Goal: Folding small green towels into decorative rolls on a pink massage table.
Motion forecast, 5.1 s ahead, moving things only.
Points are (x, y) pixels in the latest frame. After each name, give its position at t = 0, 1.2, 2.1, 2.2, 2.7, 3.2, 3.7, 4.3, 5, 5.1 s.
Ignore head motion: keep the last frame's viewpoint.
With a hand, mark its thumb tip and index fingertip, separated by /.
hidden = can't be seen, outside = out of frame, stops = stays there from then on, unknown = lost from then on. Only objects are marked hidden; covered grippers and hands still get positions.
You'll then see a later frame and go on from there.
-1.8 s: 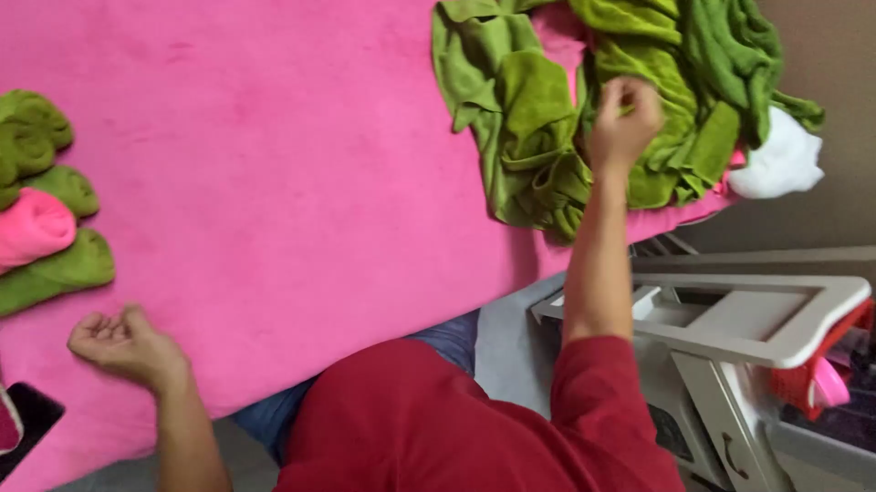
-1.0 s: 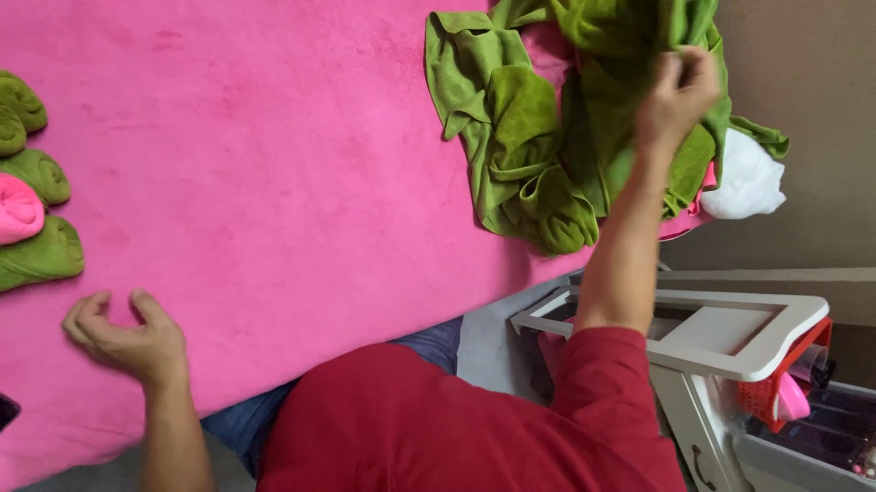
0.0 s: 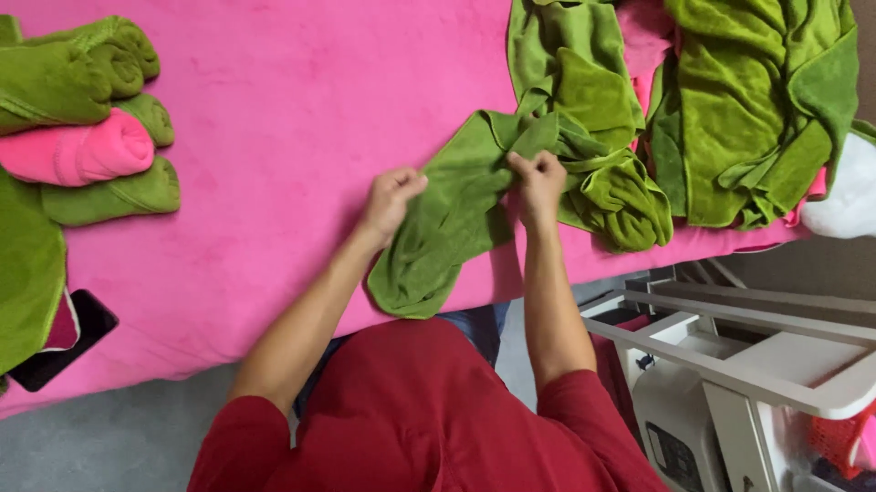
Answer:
small green towel: (454, 208) (395, 18) (390, 202) (392, 199) (391, 192) (387, 194) (387, 191) (408, 92) (390, 35) (417, 0)
left hand: (424, 177)/(421, 186) (95, 34)/(89, 35) (303, 140)/(294, 128) (308, 134)/(296, 124) (277, 117)/(259, 98) (293, 121)/(281, 127) (265, 97)/(258, 109) (129, 91)/(135, 88) (151, 39)/(157, 35) (148, 62)/(162, 62)
right hand: (502, 157)/(520, 175) outside (470, 127)/(474, 104) (465, 120)/(470, 104) (461, 85)/(461, 81) (444, 90)/(449, 91) (468, 68)/(475, 68) (655, 81)/(677, 74) outside outside

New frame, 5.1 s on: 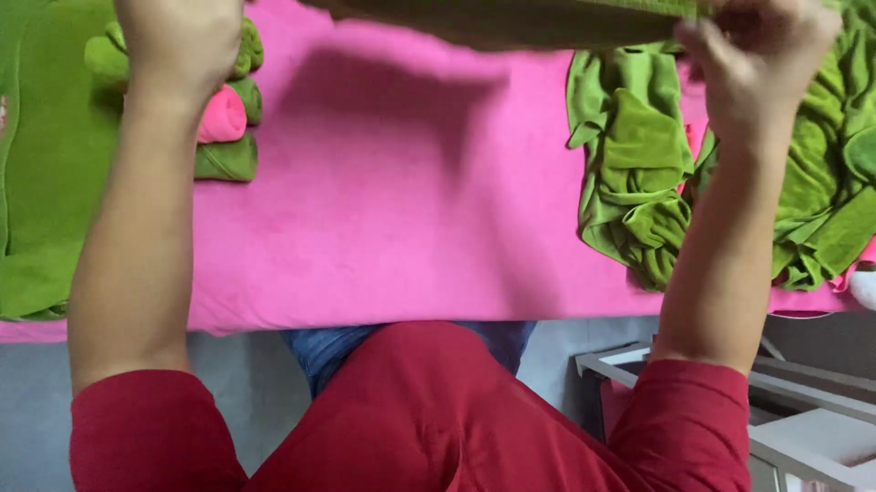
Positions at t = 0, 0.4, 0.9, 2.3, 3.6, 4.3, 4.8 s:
small green towel: (506, 22) (428, 159) stops
left hand: (276, 46)/(288, 47) (325, 252)/(351, 243) (363, 273)/(353, 269) (336, 73)/(335, 75) (392, 99)/(360, 62) (377, 110)/(329, 78) (397, 204)/(376, 161)
right hand: (673, 20)/(687, 15) (539, 241)/(526, 239) (521, 263)/(518, 255) (519, 79)/(525, 96) (477, 99)/(505, 71) (486, 119)/(519, 94) (491, 185)/(525, 156)

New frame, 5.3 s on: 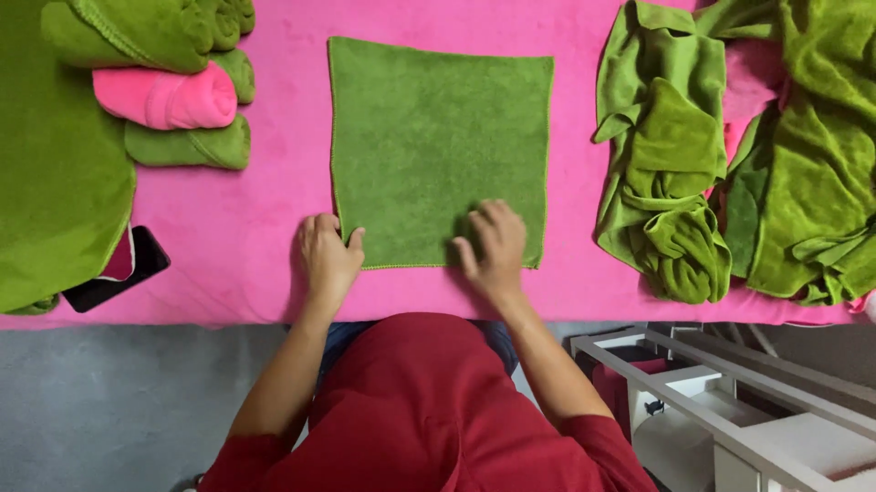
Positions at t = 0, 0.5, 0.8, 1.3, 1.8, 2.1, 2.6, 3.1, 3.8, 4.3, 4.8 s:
small green towel: (439, 157) (443, 157) (448, 160) (438, 157) (441, 158) (443, 161) (443, 161) (444, 164) (446, 150) (478, 127) (478, 123)
left hand: (363, 234)/(339, 226) (376, 214)/(369, 211) (369, 138)/(339, 141) (362, 213)/(343, 197) (364, 255)/(339, 239) (360, 253)/(339, 242) (360, 267)/(346, 264) (356, 255)/(344, 258) (335, 196)/(353, 160) (354, 70)/(358, 72) (362, 49)/(342, 52)
right hand: (457, 239)/(472, 215) (376, 267)/(376, 235) (368, 256)/(370, 246) (385, 244)/(384, 235) (516, 242)/(532, 241) (528, 248)/(545, 247) (546, 248)/(561, 249) (511, 251)/(524, 250) (410, 230)/(408, 225) (545, 65)/(551, 75) (547, 62)/(552, 72)

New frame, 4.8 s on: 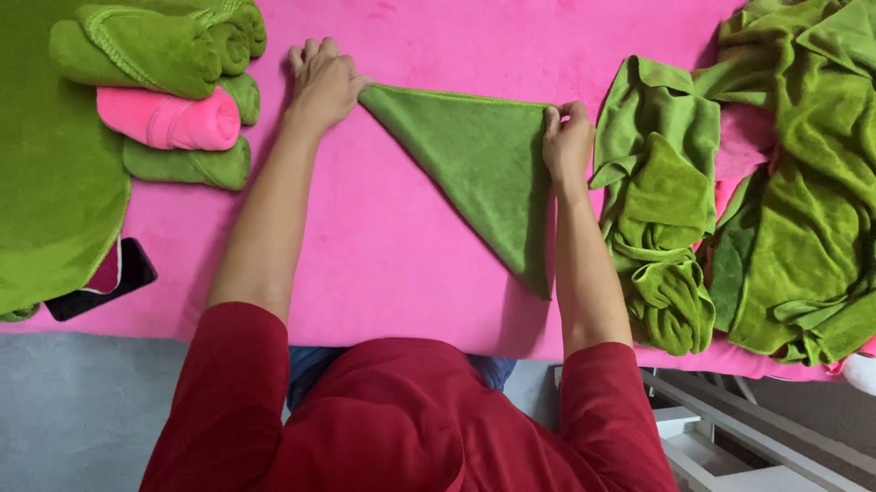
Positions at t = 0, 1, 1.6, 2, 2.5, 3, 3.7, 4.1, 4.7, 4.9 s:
left hand: (372, 80)/(351, 81) (399, 107)/(383, 69) (443, 147)/(436, 96) (463, 174)/(468, 130) (447, 138)/(439, 92) (407, 99)/(367, 52) (498, 143)/(489, 150) (494, 171)/(472, 122) (483, 186)/(498, 137) (485, 189)/(501, 139)
right hand: (551, 108)/(554, 117) (459, 164)/(471, 134) (491, 276)/(527, 237) (466, 176)/(476, 136) (464, 148)/(504, 108) (550, 214)/(574, 190) (525, 155)/(531, 141) (532, 202)/(522, 180) (527, 209)/(524, 191) (472, 200)/(492, 159)

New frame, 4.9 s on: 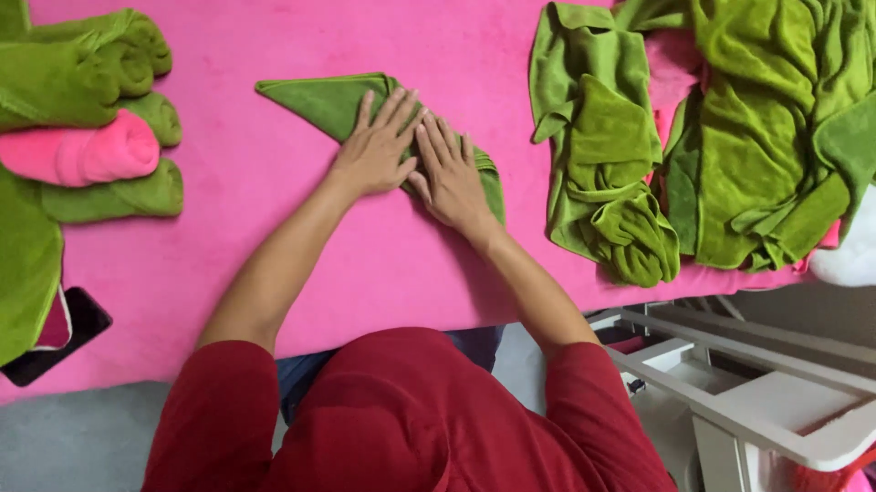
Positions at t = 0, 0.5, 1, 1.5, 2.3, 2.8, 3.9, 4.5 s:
small green towel: (413, 148) (413, 148) (413, 148) (416, 148) (362, 155) (371, 168) (376, 163) (378, 161)
left hand: (423, 160)/(428, 107) (427, 167)/(437, 114) (425, 169)/(435, 117) (381, 181)/(420, 144) (380, 160)/(367, 148) (390, 252)/(383, 252) (399, 271)/(394, 268) (400, 282)/(390, 277)
right hand: (411, 174)/(422, 128) (419, 187)/(455, 125) (466, 222)/(494, 190) (485, 212)/(477, 203) (350, 93)/(340, 74) (327, 152)/(328, 109) (325, 144)/(333, 80) (347, 230)/(353, 171)

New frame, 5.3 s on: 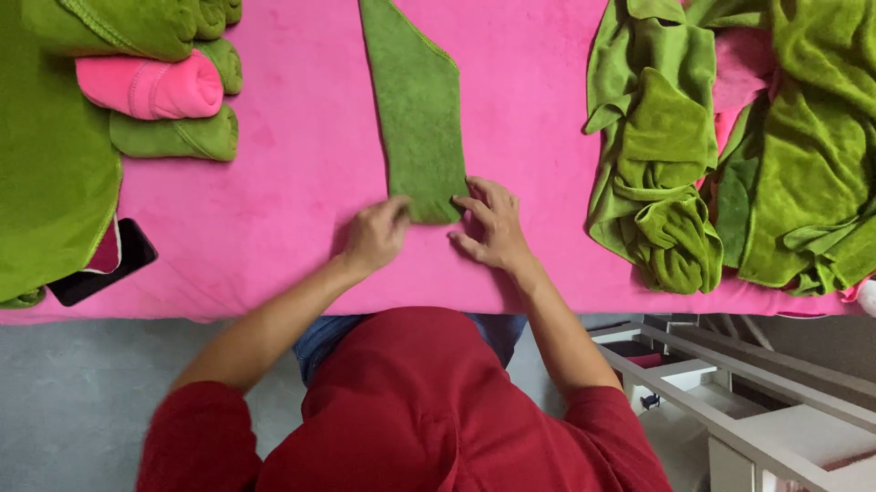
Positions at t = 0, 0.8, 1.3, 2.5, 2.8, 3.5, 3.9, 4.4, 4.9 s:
small green towel: (422, 120) (421, 119) (421, 120) (417, 114) (414, 110) (416, 109) (415, 100) (414, 88) (409, 78)
left hand: (408, 212)/(410, 213) (411, 190)/(398, 186) (413, 191)/(410, 170) (419, 210)/(400, 187) (407, 192)/(399, 183) (405, 176)/(401, 167) (412, 187)/(405, 155) (400, 157)/(399, 136) (397, 114)/(399, 103)
right hand: (453, 232)/(455, 200) (431, 209)/(450, 204) (435, 198)/(455, 208) (428, 198)/(427, 191) (413, 200)/(403, 181) (409, 192)/(405, 172) (409, 186)/(406, 160) (403, 164)/(405, 143) (396, 148)/(402, 117)

